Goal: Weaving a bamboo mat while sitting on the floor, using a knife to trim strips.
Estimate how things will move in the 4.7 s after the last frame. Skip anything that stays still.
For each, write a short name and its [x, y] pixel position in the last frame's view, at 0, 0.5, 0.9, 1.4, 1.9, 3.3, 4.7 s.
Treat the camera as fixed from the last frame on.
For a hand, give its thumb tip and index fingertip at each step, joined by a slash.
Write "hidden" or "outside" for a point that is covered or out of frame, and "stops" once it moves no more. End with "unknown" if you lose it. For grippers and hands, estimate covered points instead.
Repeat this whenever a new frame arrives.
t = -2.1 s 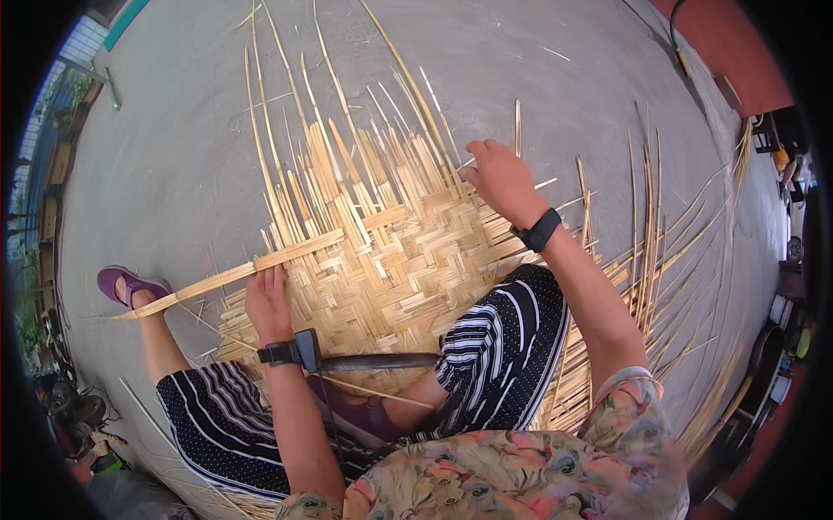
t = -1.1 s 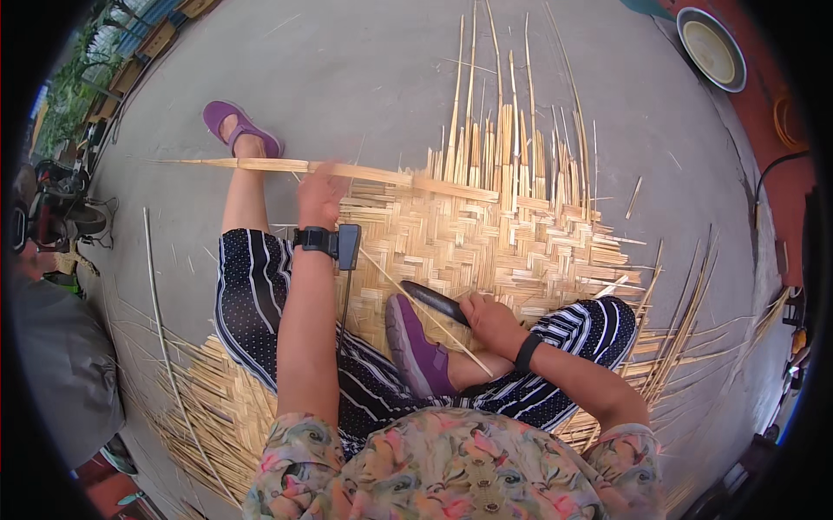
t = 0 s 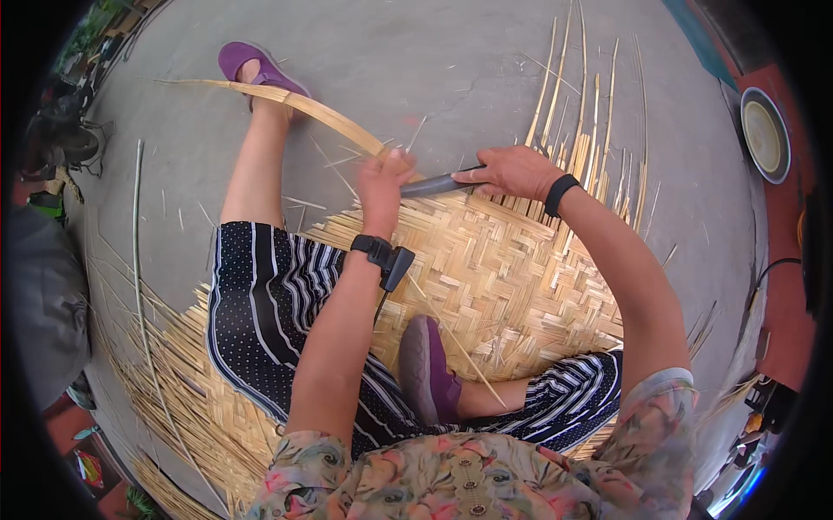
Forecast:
dark-bladed knife: [445, 183] [422, 172] [455, 342] [463, 367] stops
long wide tapering bamboo strip: [319, 112] [457, 17] [661, 327] [616, 313] stops
left hand: [395, 150]/[402, 153] [524, 164]/[526, 138] [510, 304]/[525, 304] [482, 242]/[485, 231] [514, 180]/[521, 178] [541, 216]/[543, 193] [490, 197]/[493, 184]
right hand: [482, 188]/[458, 180] [491, 176]/[491, 170] [469, 370]/[459, 348] [531, 222]/[533, 211] [532, 188]/[538, 183] [539, 232]/[540, 215] [506, 204]/[510, 209]

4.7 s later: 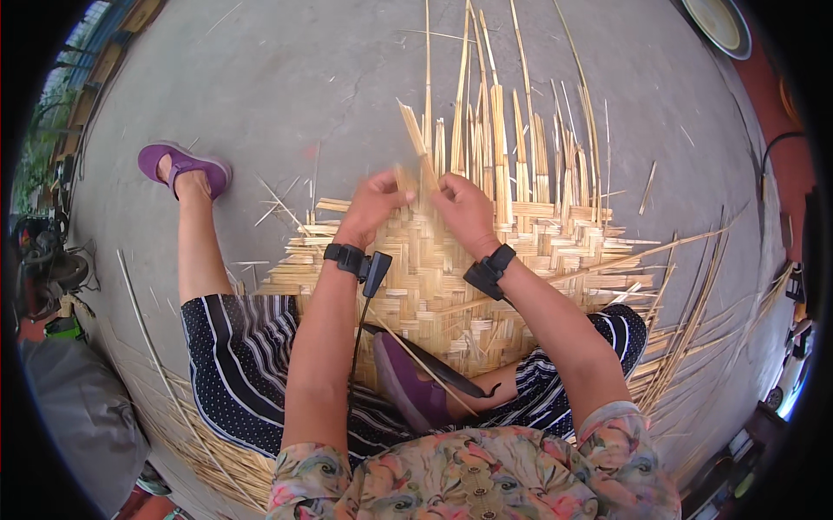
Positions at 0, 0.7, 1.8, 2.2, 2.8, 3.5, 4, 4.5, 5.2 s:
left hand: [415, 192]/[416, 177] [417, 194]/[417, 177] [469, 233]/[469, 195] [459, 237]/[474, 213] [437, 433]/[450, 422] [291, 454]/[282, 446] [348, 486]/[346, 483] [323, 480]/[324, 477] [311, 498]/[311, 506]
right hand: [432, 194]/[441, 196] [430, 211]/[433, 188] [541, 240]/[566, 201] [536, 244]/[564, 200] [529, 268]/[529, 248] [447, 319]/[440, 304] [453, 298]/[445, 288] [449, 295]/[443, 285] [460, 300]/[453, 290]

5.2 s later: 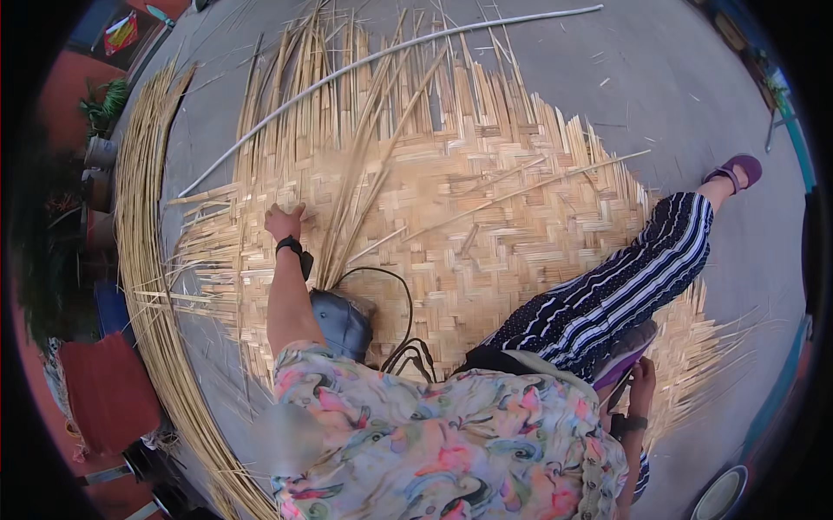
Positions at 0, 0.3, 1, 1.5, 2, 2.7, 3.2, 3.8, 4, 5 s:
small bunch of short bamboo strips: [377, 243] [396, 228] [631, 273] [658, 355] [627, 396] [651, 437] [639, 381] [646, 389] [655, 384] [704, 325]
left hand: [305, 201]/[288, 200] [387, 237]/[381, 226] [679, 247]/[680, 245] [695, 385]/[695, 382] [663, 411]/[663, 415] [664, 371]/[666, 385] [671, 399]/[669, 395] [677, 401]/[678, 395] [674, 404]/[674, 397] [702, 361]/[702, 359]
right hand: [639, 367]/[640, 360] [642, 365]/[644, 356] [652, 336]/[646, 321] [660, 396]/[661, 392] [637, 423]/[641, 421] [666, 429]/[666, 422] [654, 402]/[655, 399] [656, 410]/[654, 406] [653, 410]/[651, 407] [594, 398]/[605, 383]

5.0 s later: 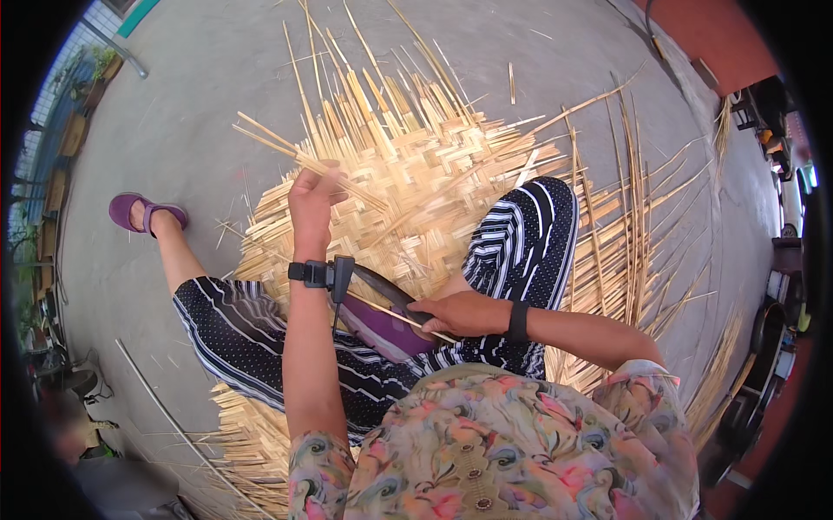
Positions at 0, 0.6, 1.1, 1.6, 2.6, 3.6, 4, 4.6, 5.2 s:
dark-bladed knife: [393, 294] [454, 296] [475, 299] [470, 295] [446, 224] [453, 221] [452, 217] [434, 210] [424, 206]
small bunch of short bamboo strips: [308, 160] [387, 150] [392, 165] [393, 167] [372, 154] [392, 171] [377, 142] [371, 123] [336, 123]
left hand: [337, 169]/[338, 163] [415, 178]/[407, 185] [411, 184]/[405, 195] [411, 186]/[409, 193] [384, 159]/[391, 160] [403, 177]/[409, 186] [400, 156]/[391, 165] [376, 180]/[377, 184] [371, 142]/[368, 136]
right hand: [434, 327]/[416, 307] [503, 326]/[476, 307] [529, 325]/[504, 296] [515, 348]/[498, 308] [464, 283]/[460, 244] [463, 278]/[463, 241] [462, 273]/[463, 236] [453, 269]/[445, 231] [441, 262]/[432, 226]

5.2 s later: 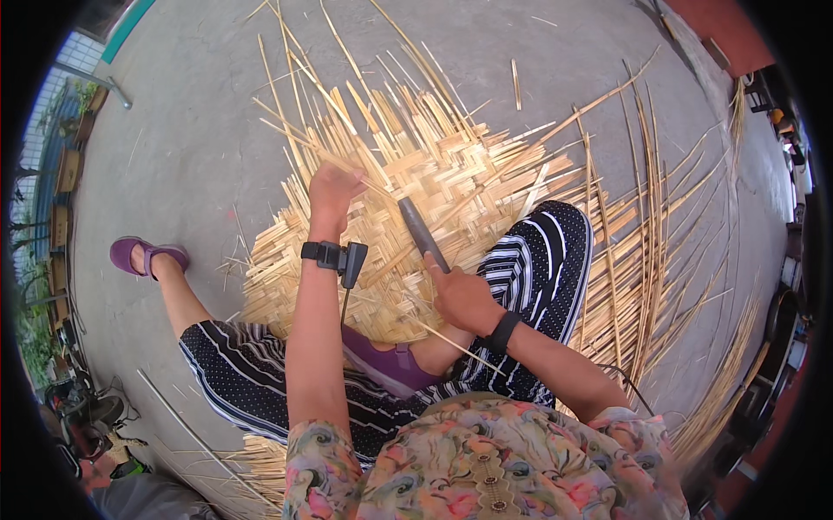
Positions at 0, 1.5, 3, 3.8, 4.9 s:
dark-bladed knife: [423, 238] [415, 231] [475, 296] [443, 348] [457, 326]
small bunch of short bamboo strips: [321, 152] [323, 134] [333, 108] [326, 96] [326, 96]
left hand: [360, 171]/[357, 163] [357, 152]/[354, 142] [384, 162]/[368, 156] [379, 179]/[365, 168] [268, 146]/[273, 140]
right hand: [445, 294]/[434, 257] [436, 285]/[428, 246] [510, 349]/[492, 309] [495, 373]/[473, 351] [491, 344]/[480, 335]

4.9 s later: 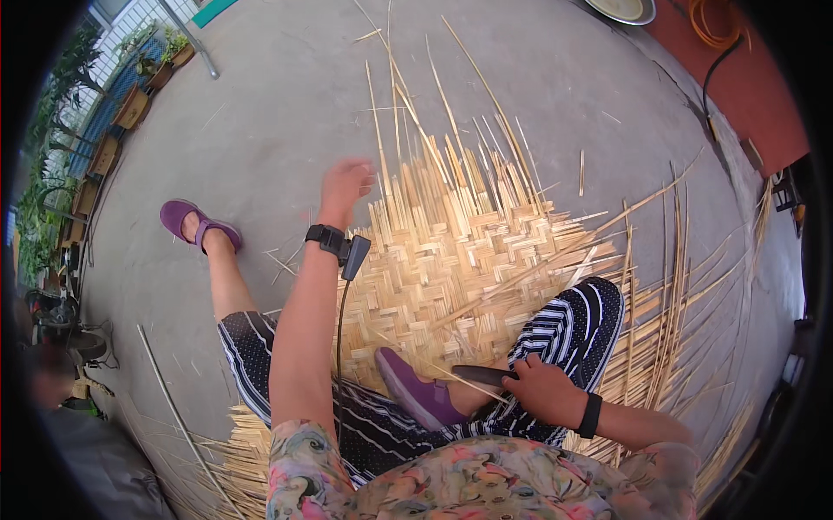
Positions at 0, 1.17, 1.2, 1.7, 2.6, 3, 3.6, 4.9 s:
dark-bladed knife: [487, 376] [417, 193] [421, 195] [445, 309] stops
long narrow bamboo strip: [397, 123] [381, 110] [391, 104] [537, 113] [549, 205] [552, 212] [548, 204] [509, 199]
left hand: [365, 166]/[369, 162] [399, 147]/[402, 152] [403, 150]/[406, 154] [479, 286]/[483, 279] [414, 193]/[410, 199] [436, 188]/[432, 182] [436, 194]/[431, 170] [355, 238]/[352, 221]
right hand: [521, 394]/[513, 384] [440, 204]/[427, 192] [441, 202]/[428, 192] [496, 283]/[482, 254] [443, 178]/[440, 186] [450, 177]/[450, 184] [454, 177]/[447, 175] [410, 224]/[412, 218]

